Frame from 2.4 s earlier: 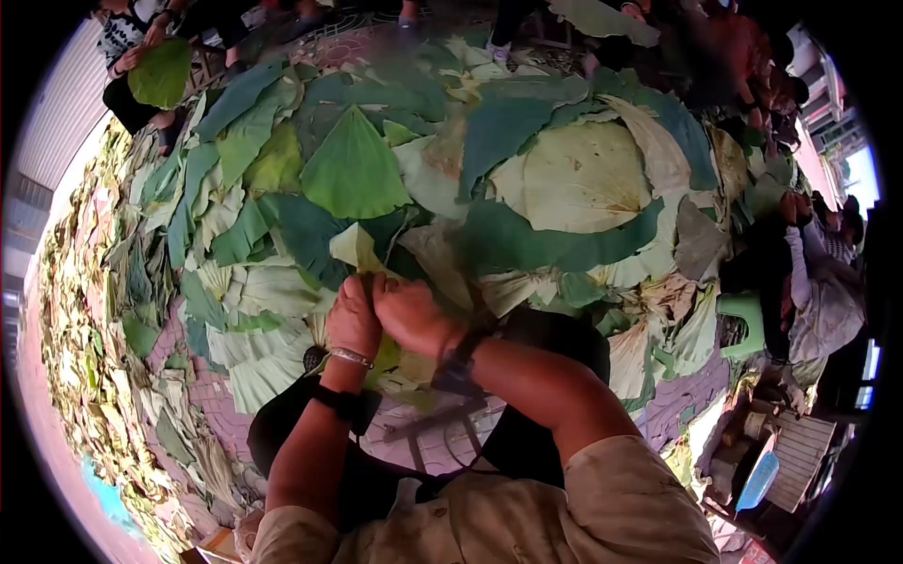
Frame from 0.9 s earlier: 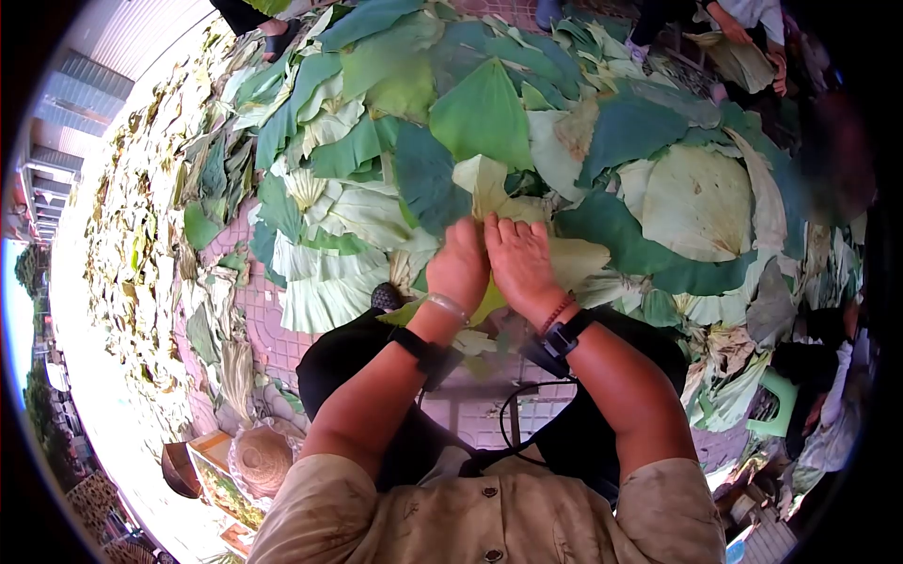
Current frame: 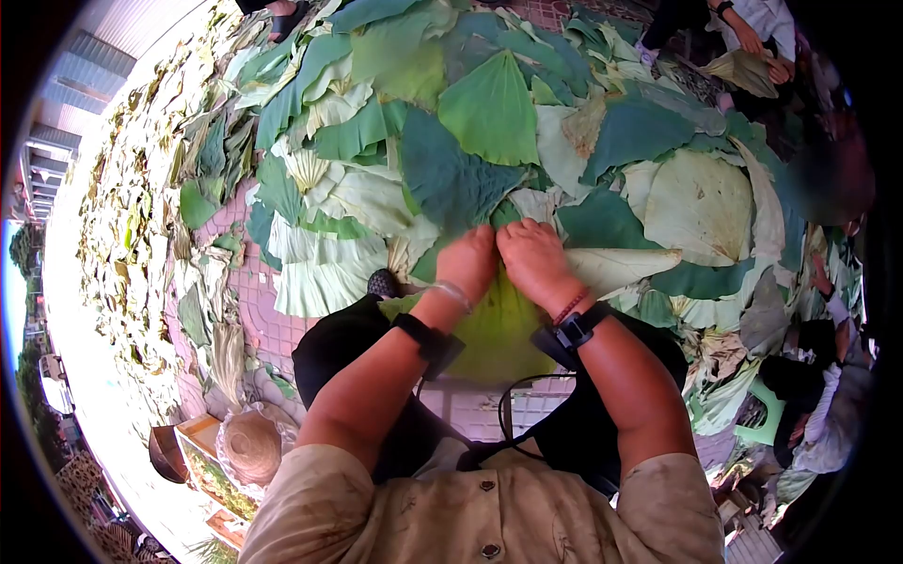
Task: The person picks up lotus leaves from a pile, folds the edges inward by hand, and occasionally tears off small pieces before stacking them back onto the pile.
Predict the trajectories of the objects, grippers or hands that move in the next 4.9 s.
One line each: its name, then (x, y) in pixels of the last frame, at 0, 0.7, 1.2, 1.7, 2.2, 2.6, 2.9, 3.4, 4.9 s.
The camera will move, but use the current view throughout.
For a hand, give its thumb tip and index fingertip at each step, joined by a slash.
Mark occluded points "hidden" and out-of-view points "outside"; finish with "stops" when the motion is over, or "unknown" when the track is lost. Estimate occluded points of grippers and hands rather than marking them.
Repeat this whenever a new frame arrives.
yellow-green lotus leaf: (497, 317) (499, 326) (508, 319) (509, 316) (505, 327) (503, 331) (501, 329) (499, 323) (514, 274)
left hand: (489, 244)/(486, 241) (502, 260)/(496, 260) (509, 265)/(500, 265) (513, 271)/(505, 269) (510, 282)/(506, 280) (509, 287)/(509, 284) (505, 281)/(507, 281) (505, 274)/(510, 272) (493, 244)/(493, 236)
right hand: (512, 249)/(509, 245) (525, 254)/(523, 259) (524, 259)/(526, 262) (523, 267)/(527, 264) (520, 281)/(523, 274) (524, 287)/(521, 275) (524, 280)/(521, 271) (526, 275)/(520, 264) (518, 259)/(515, 227)

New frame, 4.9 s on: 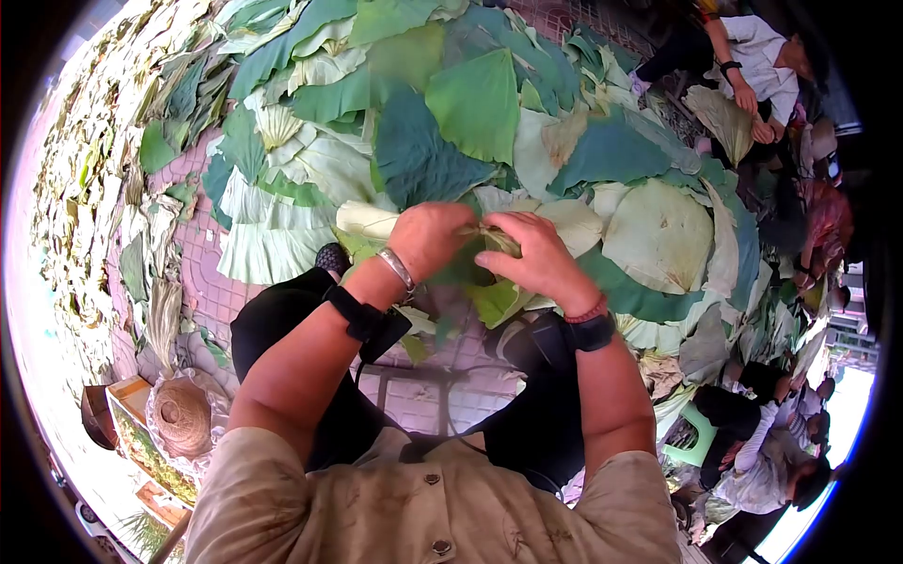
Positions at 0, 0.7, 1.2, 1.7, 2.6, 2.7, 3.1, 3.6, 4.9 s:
yellow-green lotus leaf: (483, 268) (464, 248) (522, 139) (529, 141) (439, 227) (447, 244) (448, 253) (445, 245) (461, 242)
left hand: (465, 234)/(467, 226) (452, 203)/(448, 147) (402, 160)/(354, 138) (414, 172)/(413, 141) (429, 207)/(435, 193) (440, 217)/(445, 202) (446, 206)/(440, 196) (463, 184)/(465, 175) (482, 191)/(481, 204)
right hand: (491, 253)/(492, 221) (498, 230)/(504, 228) (600, 194)/(593, 174) (609, 197)/(606, 177) (523, 213)/(527, 172) (500, 217)/(490, 181) (492, 202)/(489, 190) (497, 197)/(499, 185) (495, 205)/(498, 204)

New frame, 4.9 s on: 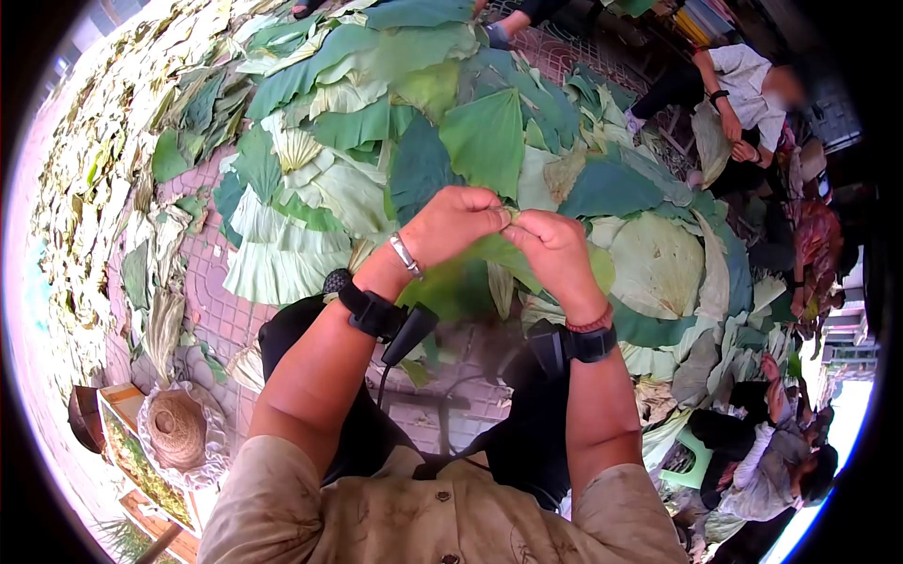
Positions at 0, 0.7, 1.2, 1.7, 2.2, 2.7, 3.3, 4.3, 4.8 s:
left hand: (502, 217)/(500, 229) (496, 222)/(496, 226) (489, 239)/(489, 237) (491, 228)/(490, 227) (491, 239)/(488, 236) (495, 247)/(491, 236) (490, 235)/(488, 232) (492, 253)/(487, 246) (495, 248)/(489, 244)
right hand: (513, 230)/(516, 229) (510, 236)/(515, 227) (517, 236)/(520, 223) (508, 242)/(509, 228) (507, 245)/(511, 234) (515, 240)/(519, 228) (511, 241)/(516, 237) (505, 253)/(510, 242) (503, 254)/(509, 243)

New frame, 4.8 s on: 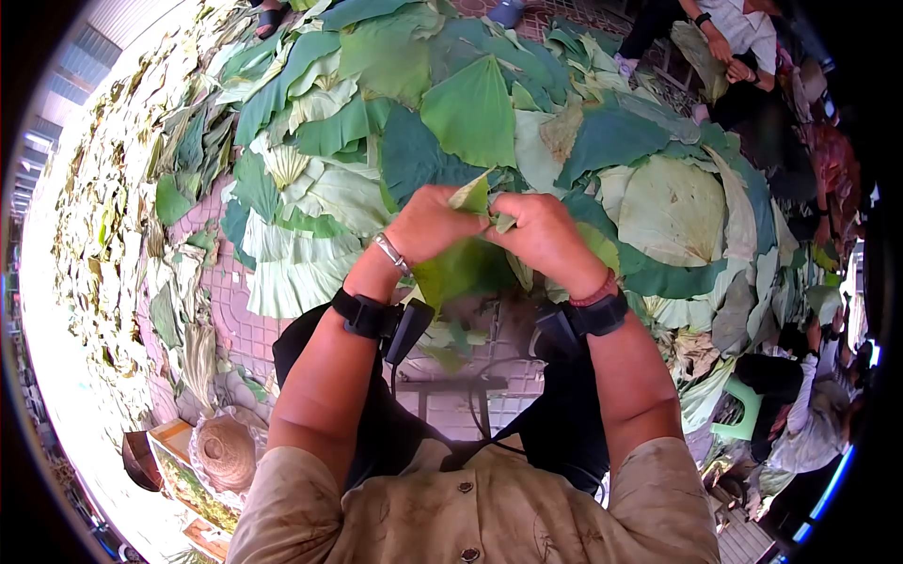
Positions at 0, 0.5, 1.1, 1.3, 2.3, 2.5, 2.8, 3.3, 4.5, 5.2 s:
yellow-green lotus leaf: (473, 258) (469, 253) (490, 203) (495, 197) (509, 214) (508, 217) (506, 216) (496, 228) (513, 209) (497, 195)
left hand: (484, 224)/(479, 222) (480, 217)/(480, 216) (470, 198)/(427, 144) (477, 234)/(451, 170) (498, 214)/(499, 203) (501, 221)/(502, 207) (499, 217)/(499, 209) (491, 213)/(495, 206) (471, 196)/(471, 192) (473, 180)/(481, 176)
right hand: (493, 230)/(499, 217) (491, 231)/(498, 214) (533, 186)/(529, 171) (534, 182)/(530, 171) (516, 215)/(506, 186) (505, 218)/(494, 182) (504, 223)/(493, 186) (501, 216)/(522, 210) (569, 168)/(586, 147) (521, 197)/(540, 139)

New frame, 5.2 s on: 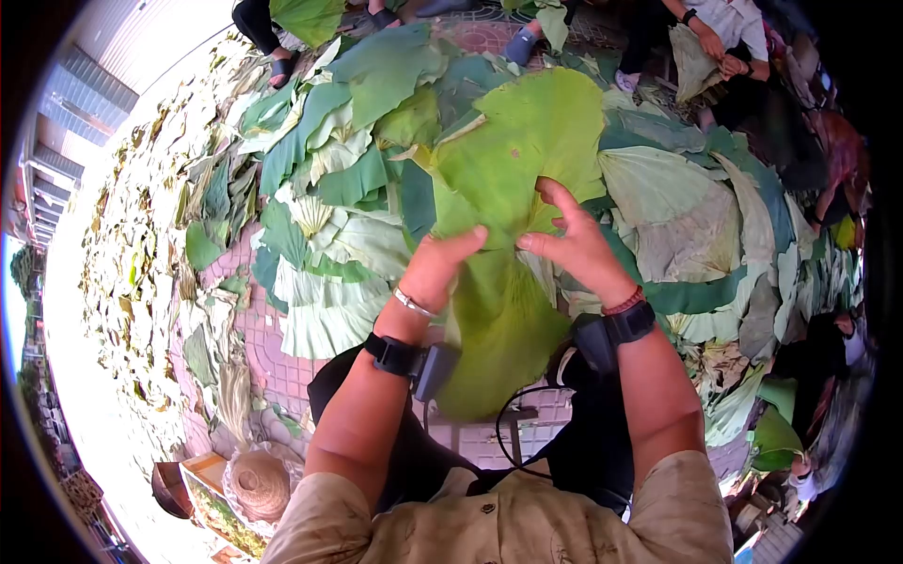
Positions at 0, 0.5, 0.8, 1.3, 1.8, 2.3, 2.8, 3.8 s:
yellow-green lotus leaf: (505, 240) (500, 274) (499, 275) (496, 276) (500, 278) stops
left hand: (480, 228)/(489, 223) (496, 244)/(496, 220) (495, 238)/(494, 222) (491, 233)/(494, 220) (490, 235)/(496, 227) (491, 235)/(495, 227) (503, 256)/(499, 237) (495, 243)/(492, 226)
right hand: (526, 240)/(542, 181) (516, 225)/(508, 211) (511, 222)/(503, 214) (509, 218)/(499, 211) (512, 220)/(502, 214) (512, 218)/(503, 210) (509, 221)/(503, 214) (511, 223)/(502, 224)

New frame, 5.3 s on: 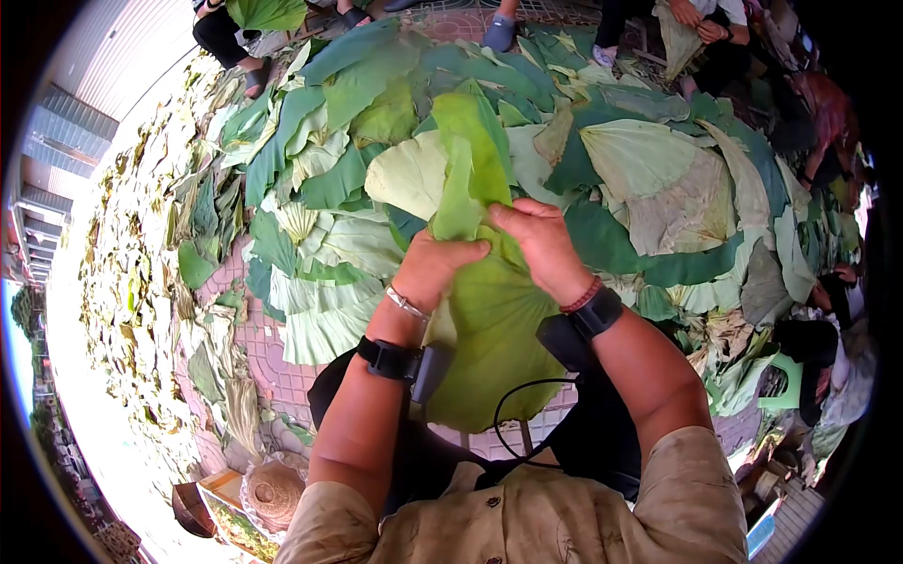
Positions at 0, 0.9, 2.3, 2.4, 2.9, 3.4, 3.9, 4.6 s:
yellow-green lotus leaf: (487, 279) (491, 282) (503, 276) (500, 283) (474, 293) (458, 266) (390, 255) (390, 255)
yellow-green lotus leaf half: hidden hidden hidden hidden (600, 125) (570, 140) (499, 185) (498, 205)
left hand: (484, 246)/(482, 219) (483, 243)/(482, 219) (471, 246)/(468, 223) (465, 247)/(462, 225) (452, 229)/(448, 215) (418, 219)/(363, 189) (451, 225)/(451, 217) (419, 219)/(420, 200)
right hand: (496, 210)/(494, 220) (496, 214)/(492, 222) (557, 171)/(549, 173) (569, 166)/(561, 168) (606, 148)/(596, 145) (570, 161)/(561, 156) (531, 167)/(523, 165) (590, 159)/(574, 154)

